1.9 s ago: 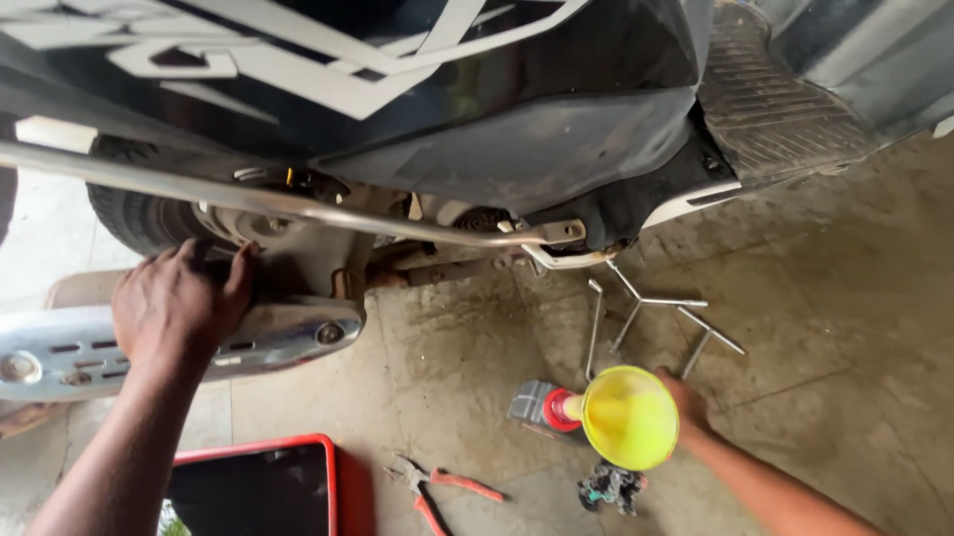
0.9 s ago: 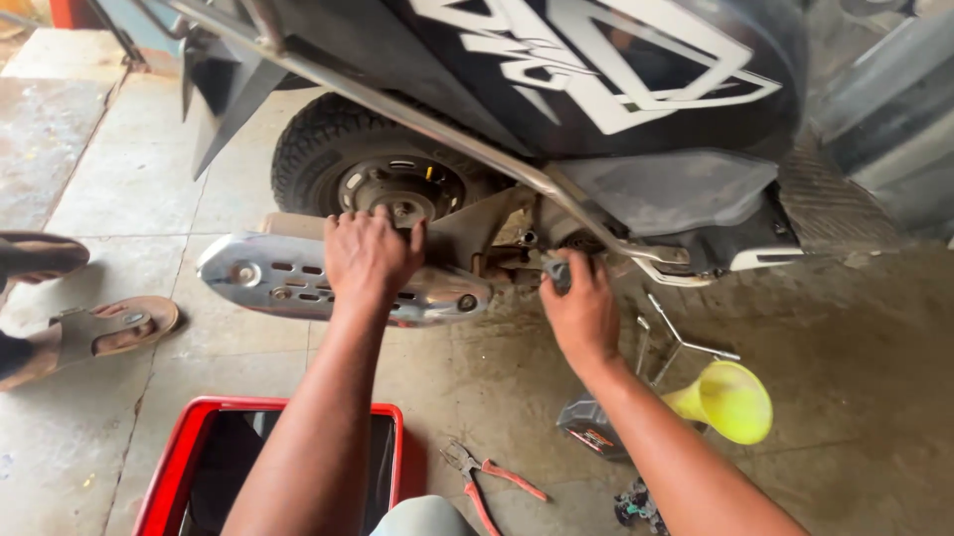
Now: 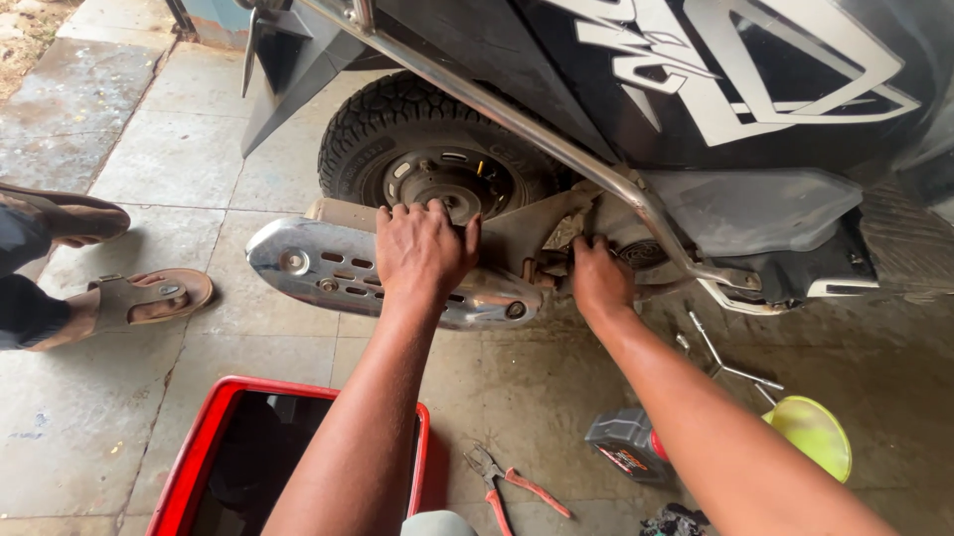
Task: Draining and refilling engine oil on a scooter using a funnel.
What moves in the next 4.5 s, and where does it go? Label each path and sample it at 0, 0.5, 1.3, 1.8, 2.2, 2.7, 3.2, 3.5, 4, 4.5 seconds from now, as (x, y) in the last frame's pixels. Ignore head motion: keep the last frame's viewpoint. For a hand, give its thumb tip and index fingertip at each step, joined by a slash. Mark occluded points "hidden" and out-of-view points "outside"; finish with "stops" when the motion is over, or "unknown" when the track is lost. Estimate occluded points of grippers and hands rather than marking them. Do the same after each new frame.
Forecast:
right hand: (584, 264)/(580, 240) (566, 275)/(587, 249) (581, 241)/(583, 253) (579, 252)/(566, 262) (579, 252)/(570, 254) (576, 245)/(567, 280) (573, 251)/(575, 259) (581, 245)/(563, 275) (570, 250)/(559, 259) (575, 268)/(593, 250)

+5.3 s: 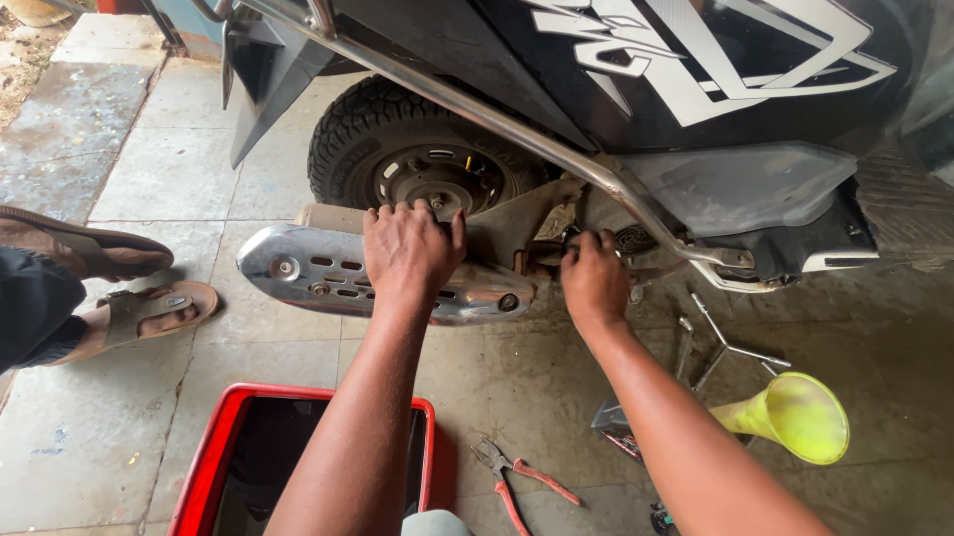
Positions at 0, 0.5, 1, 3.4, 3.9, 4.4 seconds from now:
oil dipstick with grey handle: (577, 243) (692, 319) (812, 372) outside outside (688, 421)
dark grey cotton waste rag: (660, 518) (660, 518) (660, 518) (660, 518) (657, 477) (651, 398)
left hand: (459, 213)/(422, 221) (455, 216)/(418, 222) (457, 217)/(418, 223) outside unknown
right hand: (570, 251)/(580, 243) (727, 334)/(732, 307) (933, 388)/(900, 368) outside outside (726, 478)/(727, 421)

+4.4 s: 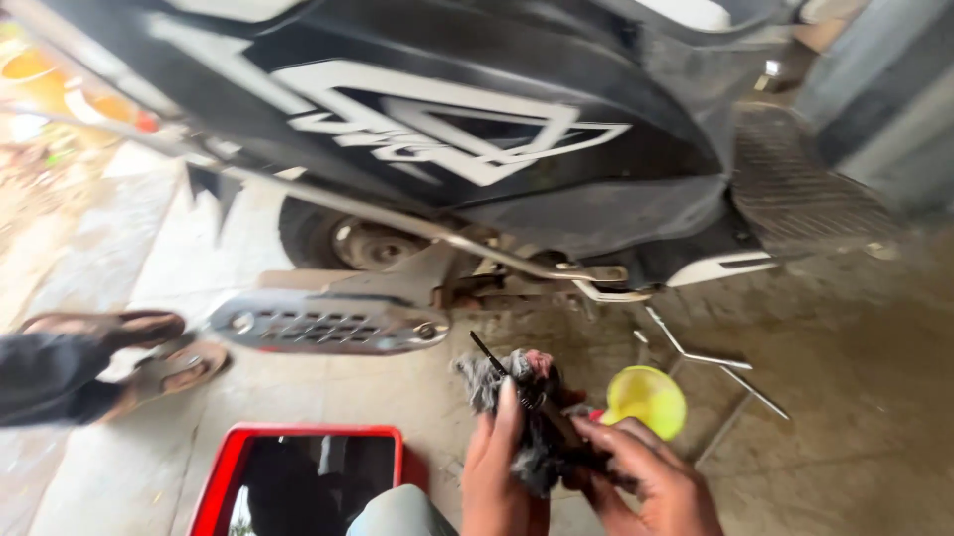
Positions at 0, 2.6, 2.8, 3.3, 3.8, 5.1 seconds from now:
oil dipstick with grey handle: (549, 424) (536, 331) (575, 370) (609, 417) (575, 409) (583, 402)
dark grey cotton waste rag: (514, 405) (406, 365) (443, 395) (505, 417) (517, 412) (525, 430)
left hand: (499, 393)/(528, 372) (355, 365)/(404, 343) (381, 368)/(437, 341) (464, 389)/(510, 358) (510, 446)/(497, 399) (470, 428)/(476, 419)
right hand: (584, 477)/(582, 422) (563, 330)/(519, 338) (580, 354)/(533, 360) (557, 418)/(560, 387) (532, 421)/(535, 401) (546, 428)/(543, 420)

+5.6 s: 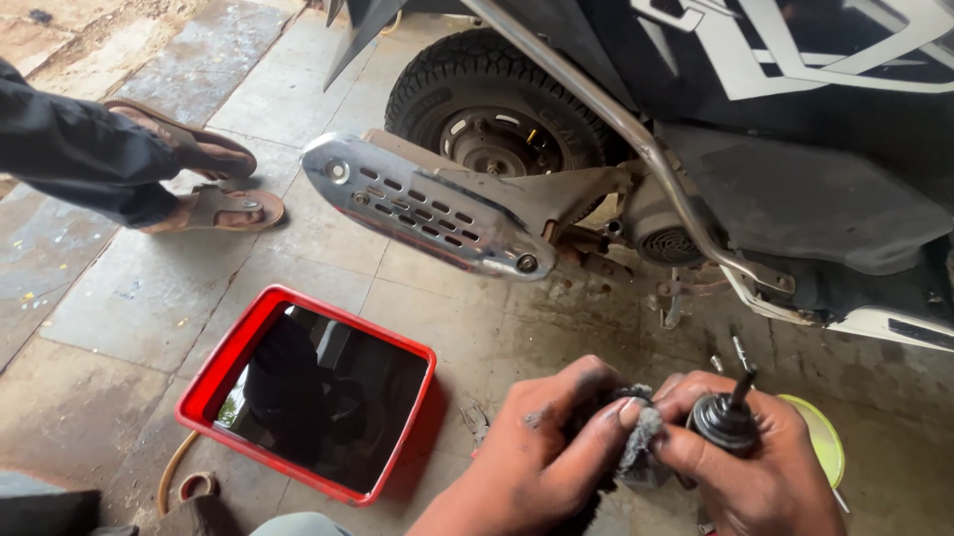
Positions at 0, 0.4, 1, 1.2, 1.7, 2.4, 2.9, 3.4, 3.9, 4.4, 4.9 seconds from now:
oil dipstick with grey handle: (726, 420) (735, 410) (706, 413) (695, 405) (607, 459) (624, 413) (627, 412) (626, 406) (599, 489) (638, 405) (657, 420)
dark grey cotton waste rag: (629, 435) (550, 443) (602, 471) (563, 454) (570, 432) (547, 439) (572, 447) (564, 393) (592, 418) (583, 404) (587, 417)
small black dipstick tip piece: hidden (635, 396) (603, 377) (591, 370) hidden hidden hidden hidden hidden hidden hidden
left hand: (618, 404)/(615, 411) (560, 387)/(579, 373) (611, 407)/(608, 417) (578, 376)/(576, 386) (542, 348)/(548, 343) (540, 351)/(548, 362) (562, 357)/(571, 375) (599, 433)/(595, 409) (589, 452)/(594, 399) (602, 481)/(585, 469) (612, 463)/(614, 439)
right hand: (667, 443)/(663, 425) (666, 422)/(668, 413) (643, 428)/(647, 411) (639, 420)/(642, 398) (584, 476)/(587, 439) (597, 441)/(608, 399) (581, 424)/(598, 395) (597, 412)/(610, 379) (560, 508)/(570, 480) (604, 407)/(617, 377) (623, 423)/(627, 396)

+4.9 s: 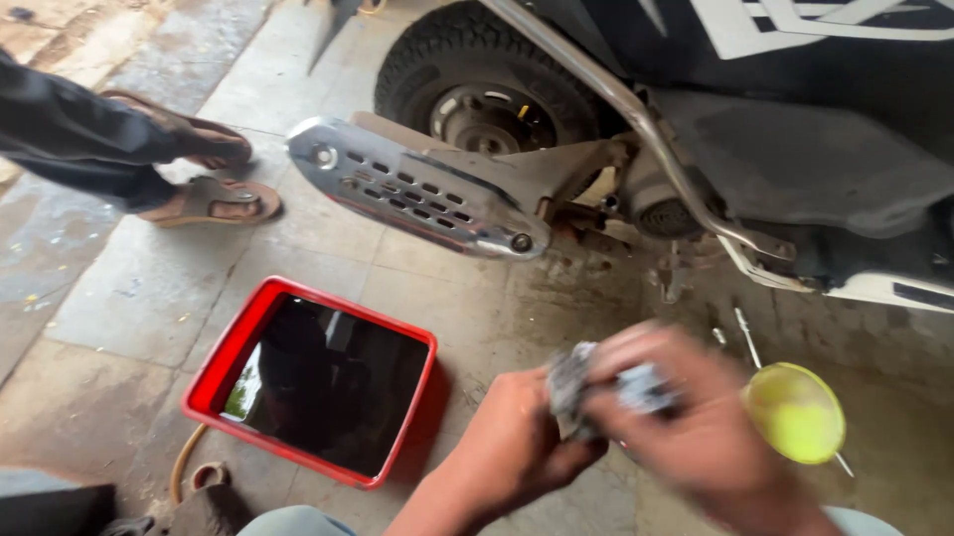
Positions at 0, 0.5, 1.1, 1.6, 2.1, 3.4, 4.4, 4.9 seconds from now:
oil dipstick with grey handle: (644, 390) (674, 363) (627, 405) (648, 426) (678, 416) (644, 449) (655, 458) (652, 454)
dark grey cotton waste rag: (574, 390) (591, 403) (579, 463) (582, 478) (498, 477) stops
small black dipstick tip piece: hidden (535, 326) (539, 347) (544, 362) (579, 388) (555, 416) (555, 426) (551, 418)
left hand: (601, 435)/(603, 411) (533, 344)/(547, 346) (523, 362)/(541, 370) (518, 375)/(535, 378) (553, 393)/(550, 388) (536, 405)/(533, 423) stops
right hand: (610, 395)/(613, 368) (622, 379)/(628, 369) (599, 432)/(591, 411) (649, 457)/(605, 449) (648, 445)/(634, 406) (645, 482)/(617, 437) (663, 478)/(628, 437) (658, 476)/(623, 433)

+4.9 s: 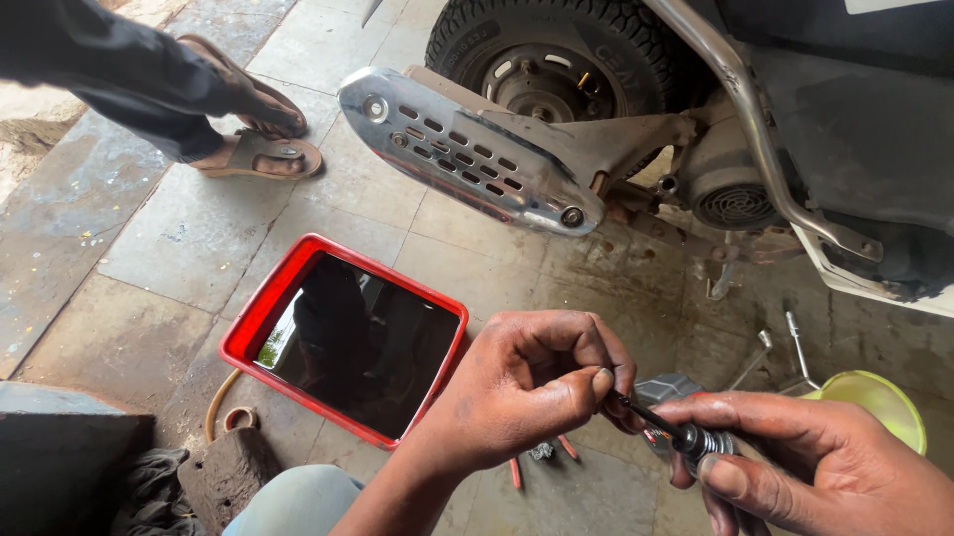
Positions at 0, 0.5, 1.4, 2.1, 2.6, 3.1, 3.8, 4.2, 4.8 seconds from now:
oil dipstick with grey handle: (711, 447) (717, 448) (738, 455) (730, 463) (731, 467) (731, 467) (735, 463) (728, 413) (688, 301)
small black dipstick tip piece: (620, 398) (613, 385) (609, 396) (615, 408) (618, 413) (617, 415) (621, 412) (597, 356) (554, 271)
left hand: (602, 383)/(602, 397) (594, 374)/(589, 386) (586, 381)/(573, 399) (589, 396)/(566, 417) (585, 399)/(566, 421) (590, 401)/(565, 421) (592, 404)/(572, 417) (583, 353)/(574, 376) (542, 266)/(545, 286)
right hand: (718, 471)/(677, 422) (728, 473)/(694, 423) (766, 483)/(708, 433) (757, 483)/(706, 438) (751, 486)/(712, 446) (753, 490)/(708, 450) (757, 488)/(711, 438) (743, 437)/(709, 390) (684, 318)/(697, 276)

